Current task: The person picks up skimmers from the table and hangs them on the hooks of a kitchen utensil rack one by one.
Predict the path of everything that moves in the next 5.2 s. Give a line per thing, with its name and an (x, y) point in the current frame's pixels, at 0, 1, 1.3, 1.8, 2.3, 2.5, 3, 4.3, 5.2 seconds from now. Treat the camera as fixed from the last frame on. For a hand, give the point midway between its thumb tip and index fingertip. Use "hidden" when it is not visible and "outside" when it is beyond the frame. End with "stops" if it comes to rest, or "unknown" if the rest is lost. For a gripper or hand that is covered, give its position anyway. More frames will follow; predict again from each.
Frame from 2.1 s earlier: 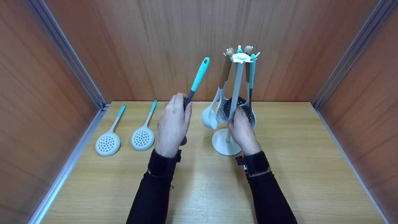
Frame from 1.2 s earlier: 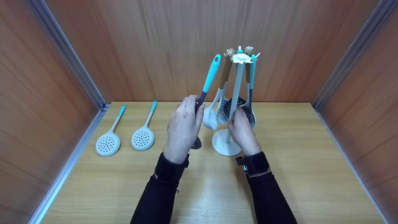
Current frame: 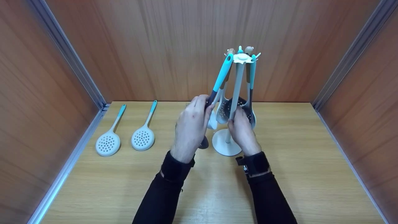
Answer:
dark skimmer with turquoise handle: (210, 101) (213, 101) (213, 102) (214, 101) (214, 102) (214, 102) (215, 101) (218, 100) (219, 100)

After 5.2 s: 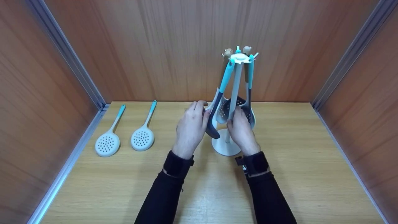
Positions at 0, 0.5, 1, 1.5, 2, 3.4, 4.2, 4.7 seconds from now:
left hand: (205, 108) (198, 107) (188, 106) (181, 106) (175, 108) (161, 113) (153, 119) unknown

